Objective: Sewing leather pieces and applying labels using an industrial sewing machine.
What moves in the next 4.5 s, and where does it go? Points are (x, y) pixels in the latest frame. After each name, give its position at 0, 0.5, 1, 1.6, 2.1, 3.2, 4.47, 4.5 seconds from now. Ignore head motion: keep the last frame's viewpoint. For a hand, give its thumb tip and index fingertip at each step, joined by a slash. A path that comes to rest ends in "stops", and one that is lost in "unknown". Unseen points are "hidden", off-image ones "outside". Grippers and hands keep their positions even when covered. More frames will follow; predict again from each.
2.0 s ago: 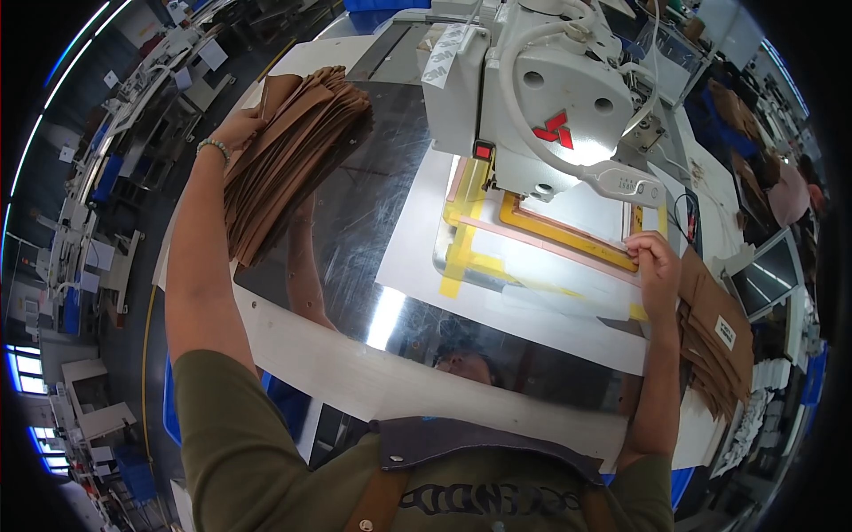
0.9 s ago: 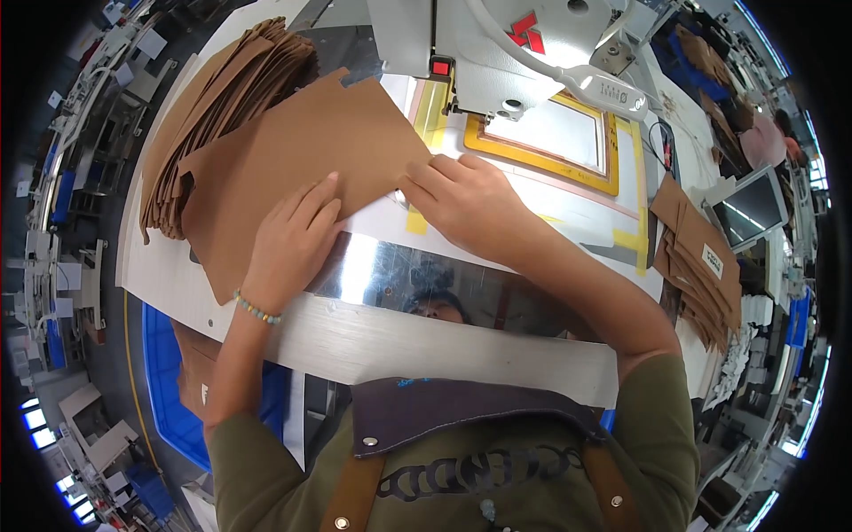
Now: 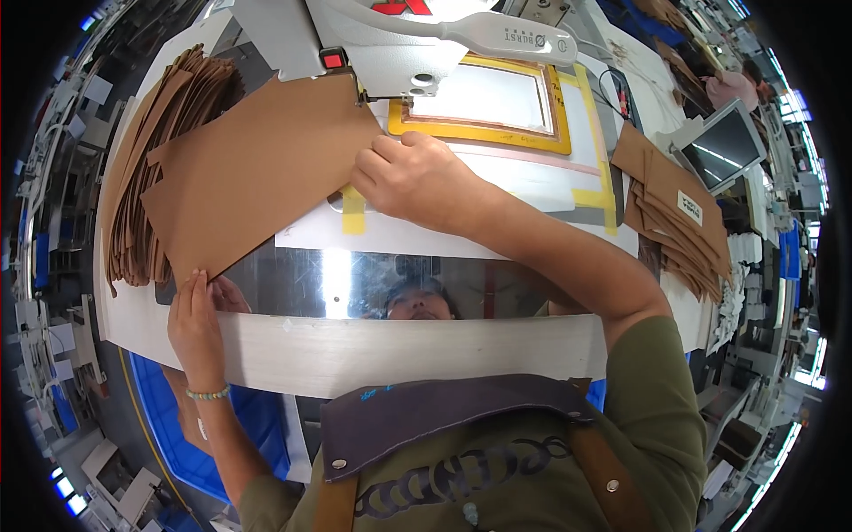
large brown leather panel: (260, 166) (290, 145) (310, 138) (494, 100) (501, 100) (475, 106) (551, 106) (551, 106)
small brown leather piece with white label: (683, 201) (683, 201) (683, 201) (683, 201) (683, 201) (683, 201) (682, 175) (682, 175)
left hand: (202, 293)/(198, 272) (195, 260)/(195, 237) (205, 249)/(207, 229) (334, 146)/(360, 123) (336, 169)/(349, 128) unknown
right hand: (382, 179)/(379, 176) (419, 171)/(419, 170) (443, 165)/(445, 163) (590, 172)/(589, 171) (576, 193)/(586, 162) (584, 193)/(584, 163) (689, 170)/(695, 169) (691, 165)/(696, 162)

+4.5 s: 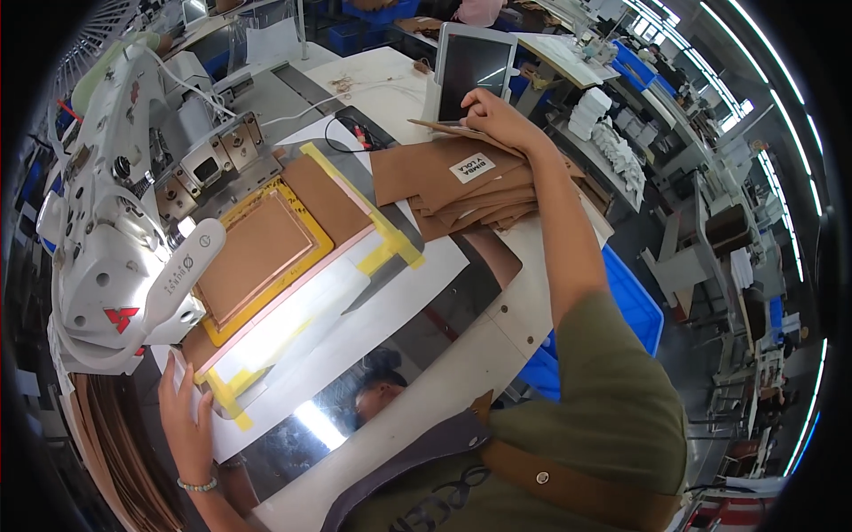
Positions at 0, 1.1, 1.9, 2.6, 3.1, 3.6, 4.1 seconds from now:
small brown leather piece with white label: (463, 133) (342, 207) (342, 207) (287, 200) (241, 261) (241, 265) (248, 254)
left hand: (200, 397)/(185, 366) (192, 410)/(182, 377) (182, 412)/(171, 382) (182, 373)/(176, 349) (194, 326)/(191, 305) (201, 305)/(202, 274) (202, 298)/(200, 271)
right hand: (463, 118)/(466, 110) (471, 97)/(486, 102) (432, 115)/(438, 122) (290, 194)/(283, 188) (247, 244)/(239, 251) (251, 252)/(234, 258) (242, 303)/(224, 312)

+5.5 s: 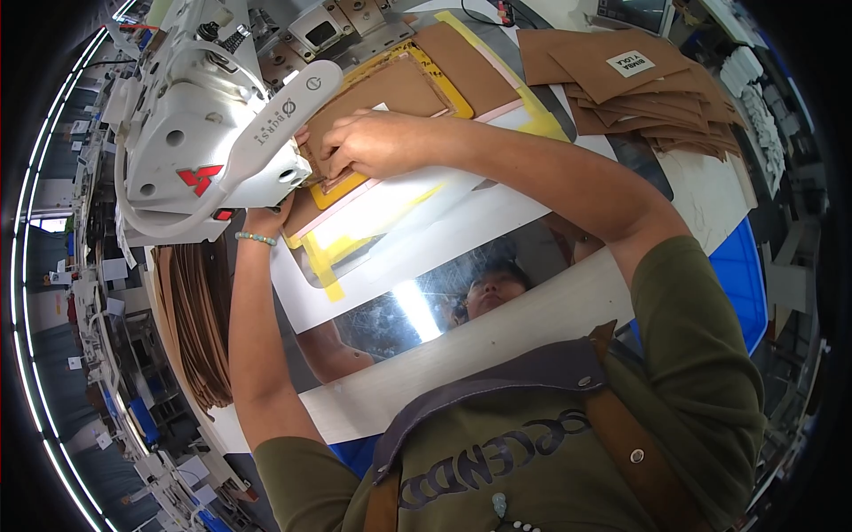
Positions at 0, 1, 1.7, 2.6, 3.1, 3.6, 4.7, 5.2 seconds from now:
large brown leather panel: (413, 93) (403, 184) (409, 171) (407, 171) (397, 171) (367, 188) (328, 217) (330, 216)
small brown leather piece with white label: (373, 113) (399, 181) (406, 172) (407, 173) (401, 171) (366, 188) (327, 216) (329, 215)
left hand: (286, 181)/(287, 166) (302, 254)/(309, 234) (372, 224)/(373, 185) (383, 219)/(369, 182) (424, 195)/(411, 161) (393, 199)/(376, 170) (356, 259)/(357, 226) (380, 270)/(382, 225)
right hand: (353, 167)/(335, 179) (361, 183)/(345, 190) (482, 133)/(447, 120) (479, 133)/(451, 121) (475, 135)/(446, 126) (442, 154)/(409, 147) (413, 175)/(374, 180) (407, 180)/(369, 178)

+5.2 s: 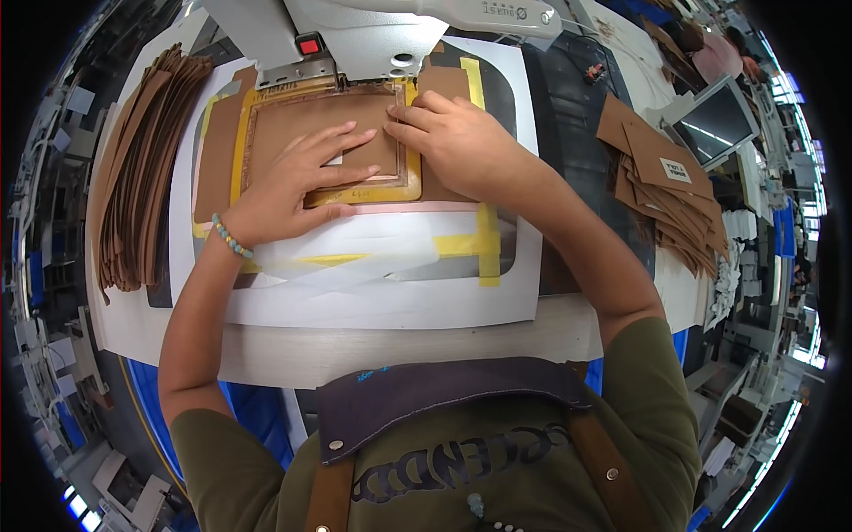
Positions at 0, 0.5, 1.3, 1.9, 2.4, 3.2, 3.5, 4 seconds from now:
large brown leather panel: (326, 140) (324, 130) (326, 90) (334, 85) (329, 92) (451, 81) (391, 93) (240, 134)
small brown leather piece with white label: (326, 138) (322, 128) (318, 91) (319, 92) (319, 92) (319, 92) (408, 71) (242, 121)
thin white plastic strip: (353, 273) (353, 273) (353, 273) (353, 273) (353, 273) (440, 237) (491, 200) (463, 198)
left hand: (351, 216)/(377, 174) (354, 200)/(379, 159) (357, 142)/(373, 109) (248, 110)/(257, 90) (217, 120)/(215, 94) (329, 92)/(309, 89) (249, 110)/(254, 89) (104, 197)/(102, 157)
right hand: (422, 147)/(390, 124) (480, 138)/(458, 125) (485, 126)/(470, 115) (472, 131)/(457, 120) (490, 179)/(468, 161) (435, 252)/(422, 229) (429, 257)/(423, 247) (457, 207)/(449, 202)

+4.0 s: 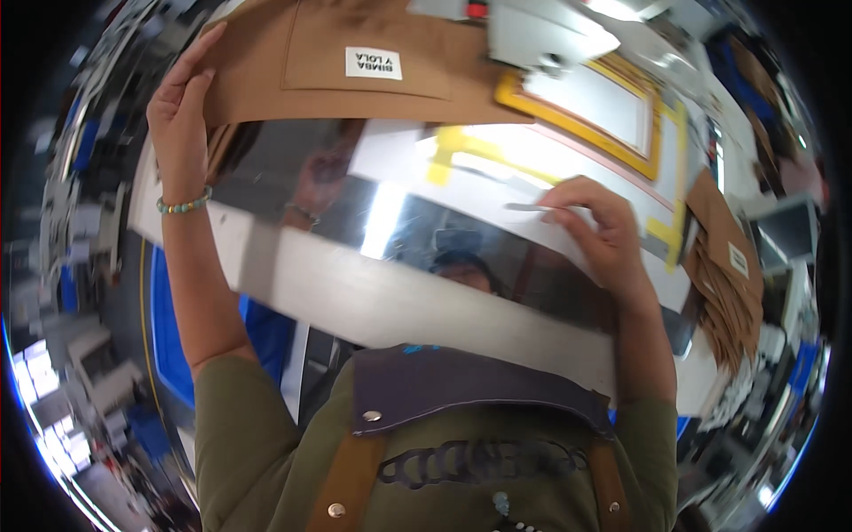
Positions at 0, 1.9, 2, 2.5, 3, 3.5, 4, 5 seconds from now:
thin white plastic strip: (566, 209) (604, 209) stops
left hand: (203, 73)/(215, 34) (467, 155)/(487, 129) (460, 142)/(473, 115) (490, 162)/(488, 103) (485, 155)/(485, 101) unknown
right hand: (553, 215)/(548, 208) (601, 97)/(590, 87) (575, 98)/(562, 89) (535, 99)/(527, 92) (627, 137)/(624, 137) (627, 149)/(623, 148) (632, 140)/(626, 147) (640, 138)/(626, 140)

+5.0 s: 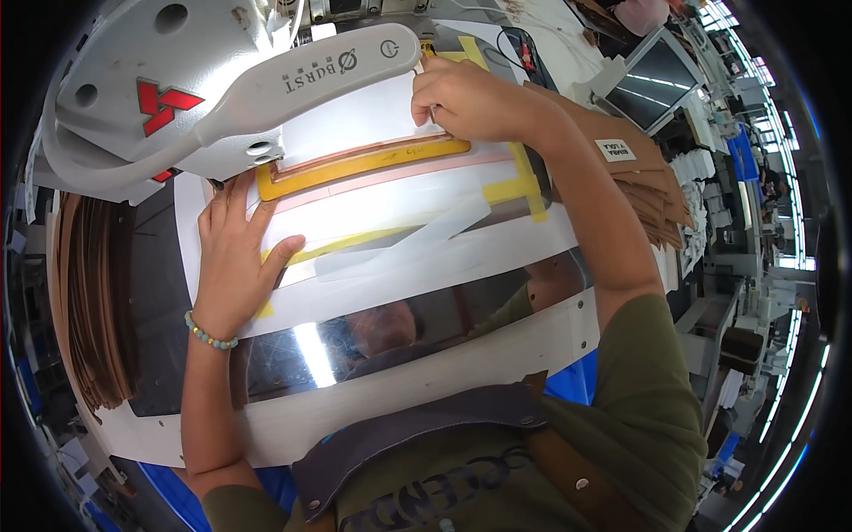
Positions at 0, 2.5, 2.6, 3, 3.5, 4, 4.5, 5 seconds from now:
large brown leather panel: hidden hidden (67, 225) (217, 272) (211, 282) (383, 461) stops
right hand: (439, 107)/(427, 118) (492, 398)/(478, 381) (483, 396)/(469, 376) (462, 378)/(454, 359) (441, 369)/(438, 342) (439, 371)/(431, 341) (439, 368)/(434, 340) (429, 374)/(438, 333)

